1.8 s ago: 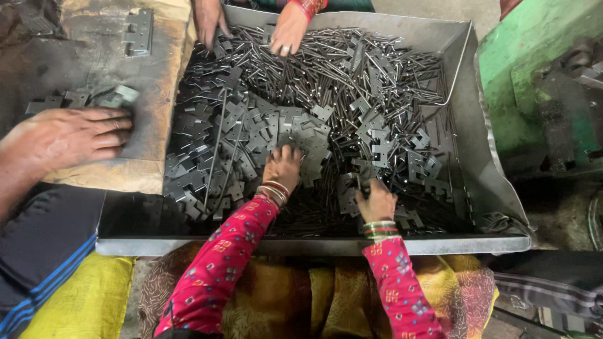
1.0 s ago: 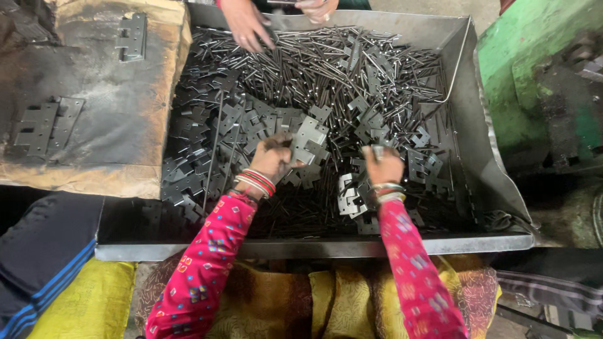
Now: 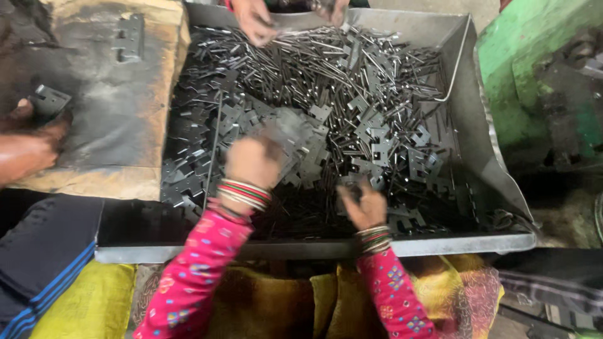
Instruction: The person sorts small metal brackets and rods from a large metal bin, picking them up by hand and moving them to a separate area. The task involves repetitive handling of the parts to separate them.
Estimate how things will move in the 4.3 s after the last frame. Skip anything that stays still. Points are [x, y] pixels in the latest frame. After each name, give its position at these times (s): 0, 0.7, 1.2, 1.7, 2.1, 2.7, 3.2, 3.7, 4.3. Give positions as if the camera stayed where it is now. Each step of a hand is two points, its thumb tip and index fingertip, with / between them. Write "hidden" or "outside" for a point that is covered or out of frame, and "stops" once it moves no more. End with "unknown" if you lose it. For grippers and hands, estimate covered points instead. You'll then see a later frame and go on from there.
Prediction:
metal hinge leaf: [285, 130] [107, 121] [107, 121] [107, 121] [107, 121] hidden hidden hidden hidden
metal hinge leaf: [283, 132] [101, 123] [101, 123] [101, 123] [101, 123] hidden hidden hidden hidden
metal hinge leaf: [356, 186] [408, 184] [422, 182] [338, 187] [321, 173] [106, 96] [53, 131] stops
metal hinge leaf: hidden hidden [289, 155] [292, 153] [321, 171] [104, 99] [43, 133] stops
metal hinge leaf: hidden hidden hidden hidden hidden [364, 172] [372, 184] [359, 181] [408, 183]
metal hinge leaf: hidden hidden hidden hidden hidden hidden hidden [275, 153] [297, 135]
left hand: [272, 153]/[266, 153] [282, 165]/[279, 152] [301, 175]/[292, 160] [293, 158]/[288, 147] [326, 180]/[326, 165] [138, 123]/[129, 109] [278, 162]/[275, 160] [282, 167]/[276, 153] [292, 139]/[293, 138]
right hand: [342, 190]/[358, 185] [422, 187]/[413, 184] [414, 194]/[409, 167] [344, 189]/[339, 182] [371, 189]/[370, 182] [354, 188]/[355, 175] [366, 181]/[370, 175] [346, 179]/[352, 184] [393, 178]/[395, 177]

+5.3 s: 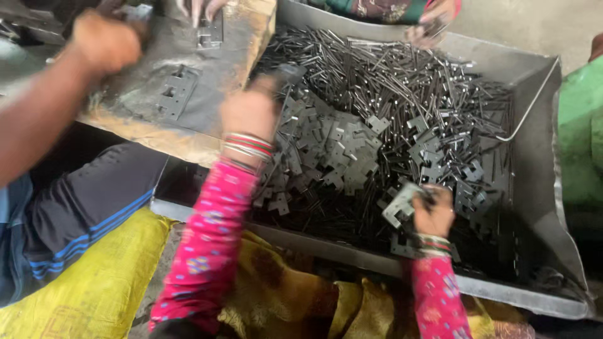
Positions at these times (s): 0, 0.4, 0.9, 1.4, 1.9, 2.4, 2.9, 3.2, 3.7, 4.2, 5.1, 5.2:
metal hinge leaf: [285, 77] [187, 82] [178, 94] [178, 94] [178, 94] [178, 94] [178, 94] [178, 94] [178, 94] [178, 94] hidden hidden
metal hinge leaf: [283, 79] [181, 82] [171, 94] [171, 94] [171, 94] [171, 94] [171, 94] [171, 94] [171, 94] [171, 94] hidden hidden
metal hinge leaf: [403, 204] [433, 231] [497, 223] [375, 211] [444, 222] [366, 199] [133, 76] [134, 83] [134, 83] [134, 83] hidden hidden
metal hinge leaf: hidden hidden [333, 158] [342, 167] [329, 141] [351, 174] [128, 76] [125, 81] [125, 81] [125, 81] hidden hidden
metal hinge leaf: hidden hidden hidden hidden hidden hidden [409, 188] [395, 197] [433, 214] [399, 220] [301, 95] [243, 68]
metal hinge leaf: hidden hidden hidden hidden hidden hidden hidden hidden [336, 164] [345, 160] [299, 97] [239, 70]
left hand: [263, 104]/[268, 94] [171, 82]/[144, 58] [335, 176]/[337, 167] [349, 187]/[344, 178] [326, 130]/[330, 130] [353, 179]/[351, 171] [132, 83]/[116, 61] [265, 99]/[265, 98] [341, 186]/[342, 182] [350, 145]/[354, 151] [292, 123]/[288, 110] [244, 97]/[238, 86]
right hand: [414, 196]/[425, 189] [451, 226]/[452, 214] [492, 221]/[491, 212] [371, 222]/[375, 220] [454, 208]/[448, 206] [388, 190]/[370, 193] [397, 195]/[413, 187] [396, 193]/[415, 186] [429, 207]/[425, 196] [392, 218]/[398, 218] [411, 200]/[422, 199] [415, 200]/[426, 200]

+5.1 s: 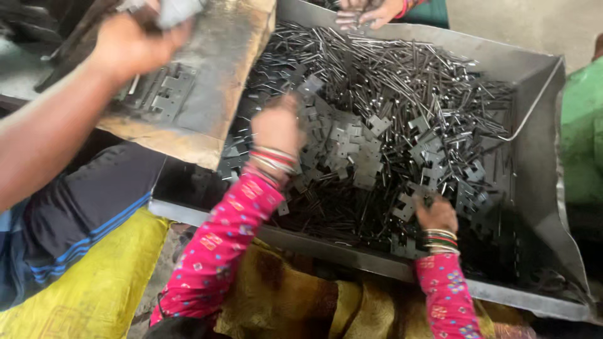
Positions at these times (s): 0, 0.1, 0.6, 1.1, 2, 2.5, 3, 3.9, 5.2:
metal hinge leaf: [303, 91] [244, 63] [213, 85] hidden hidden hidden hidden hidden hidden
metal hinge leaf: [301, 93] [240, 65] [205, 86] hidden hidden hidden hidden hidden hidden
metal hinge leaf: [411, 202] [411, 200] [425, 188] [438, 203] [431, 221] [370, 184] [271, 80] hidden hidden
metal hinge leaf: hidden hidden hidden [356, 165] [332, 139] [369, 181] [269, 82] hidden hidden
metal hinge leaf: hidden hidden hidden hidden hidden hidden [440, 221] [501, 237] [402, 199]
metal hinge leaf: hidden hidden hidden hidden hidden hidden hidden [358, 178] [397, 195]
left hand: [294, 120]/[289, 107] [245, 93]/[238, 82] [320, 140]/[317, 130] [362, 191]/[364, 187] [345, 136]/[341, 145] [363, 184]/[369, 166] [267, 100]/[269, 81] [365, 199]/[365, 195] [390, 213]/[394, 195]
right hand: [414, 198]/[426, 197] [418, 199]/[429, 198] [419, 197]/[426, 193] [425, 201]/[421, 202] [448, 207]/[439, 209] [392, 219]/[407, 210] [420, 222]/[426, 221] [515, 234]/[503, 228] [408, 204]/[405, 195]

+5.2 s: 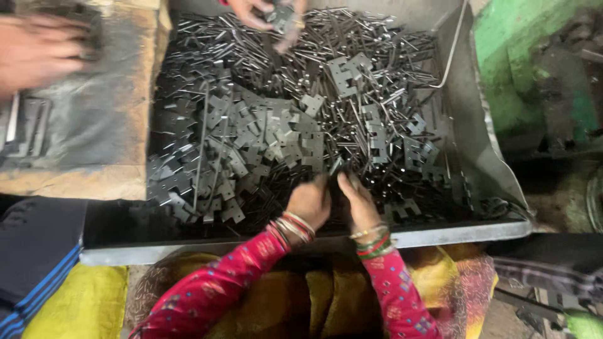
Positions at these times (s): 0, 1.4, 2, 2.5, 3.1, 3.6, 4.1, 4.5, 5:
metal hinge leaf: hidden [401, 187] [350, 153] [344, 189] [251, 106] [84, 106] [72, 106] hidden hidden
metal hinge leaf: hidden [302, 152] [288, 135] [321, 167] [248, 109] [78, 107] [65, 107] hidden hidden
metal hinge leaf: hidden hidden hidden hidden [381, 155] [376, 163] [404, 180] [337, 143] [396, 149]
metal hinge leaf: hidden hidden hidden hidden hidden hidden [285, 150] [285, 149] [280, 120]
left hand: [331, 191]/[331, 173] [308, 173]/[311, 162] [294, 137]/[296, 142] [335, 177]/[329, 165] [241, 145]/[238, 123] [128, 124]/[92, 94] [296, 177]/[299, 168] [283, 146]/[281, 134] [263, 138]/[271, 116]
right hand: [345, 177]/[343, 168] [393, 179]/[391, 173] [341, 157]/[352, 157] [355, 173]/[345, 174] [370, 161]/[376, 155] [367, 168]/[367, 160] [454, 182]/[414, 160] [325, 148]/[334, 150] [376, 147]/[379, 144]

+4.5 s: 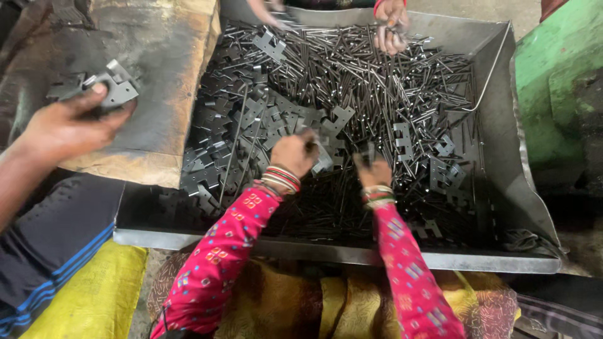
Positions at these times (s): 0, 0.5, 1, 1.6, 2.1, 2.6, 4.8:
metal hinge leaf: [367, 153] [429, 167] [355, 171] [111, 113] stops
metal hinge leaf: [317, 153] [313, 124] [349, 169] [106, 114] [100, 113] stops
metal hinge leaf: hidden hidden hidden [417, 155] [413, 159] [412, 164] [124, 113]
metal hinge leaf: hidden hidden hidden hidden [298, 141] [301, 137] [117, 113]
left hand: [315, 149]/[315, 138] [298, 139]/[308, 120] [344, 185]/[343, 176] [124, 116]/[109, 89] [306, 163]/[309, 152] [305, 147]/[306, 140] [277, 144]/[279, 134]
right hand: [355, 157]/[363, 160] [408, 162]/[412, 160] [364, 173]/[356, 169] [409, 163]/[410, 149] [398, 165]/[404, 154] [402, 165]/[405, 154] [398, 218]/[396, 212]

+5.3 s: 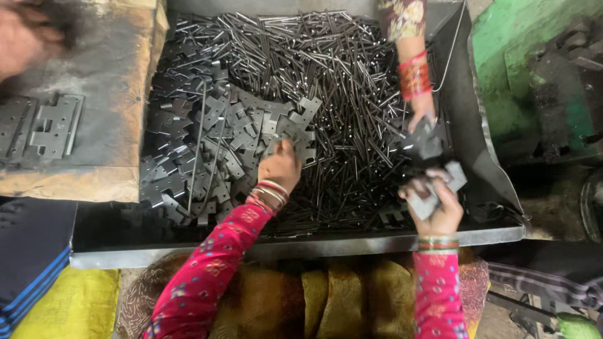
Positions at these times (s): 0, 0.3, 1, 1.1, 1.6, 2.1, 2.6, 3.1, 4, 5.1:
metal hinge leaf: [436, 190] [358, 161] [332, 183] [320, 176] [96, 107] [60, 133] hidden hidden hidden hidden
metal hinge leaf: [287, 137] [303, 156] [326, 179] [317, 178] [91, 109] [49, 135] hidden hidden hidden hidden
metal hinge leaf: hidden hidden hidden hidden hidden [370, 205] [454, 194] [345, 176] [308, 142] [89, 127]
metal hinge leaf: hidden hidden hidden hidden hidden hidden [276, 147] [305, 162] [306, 143] [82, 127]
metal hinge leaf: hidden hidden hidden hidden hidden hidden hidden hidden [375, 191] [462, 195]
left hand: [295, 159]/[285, 143] [296, 166]/[293, 150] [321, 192]/[322, 181] [314, 182]/[316, 166] [91, 131]/[76, 110] [270, 163]/[271, 156] [288, 160]/[283, 152] [300, 170]/[300, 149] [296, 165]/[295, 155] [300, 166]/[306, 157]
right hand: [435, 183]/[426, 168] [351, 165]/[363, 159] [334, 199]/[339, 183] [354, 208]/[364, 201] [386, 223]/[390, 214] [380, 208]/[380, 200] [490, 185]/[469, 179] [350, 180]/[351, 173] [363, 192]/[365, 186] [492, 187]/[467, 177]

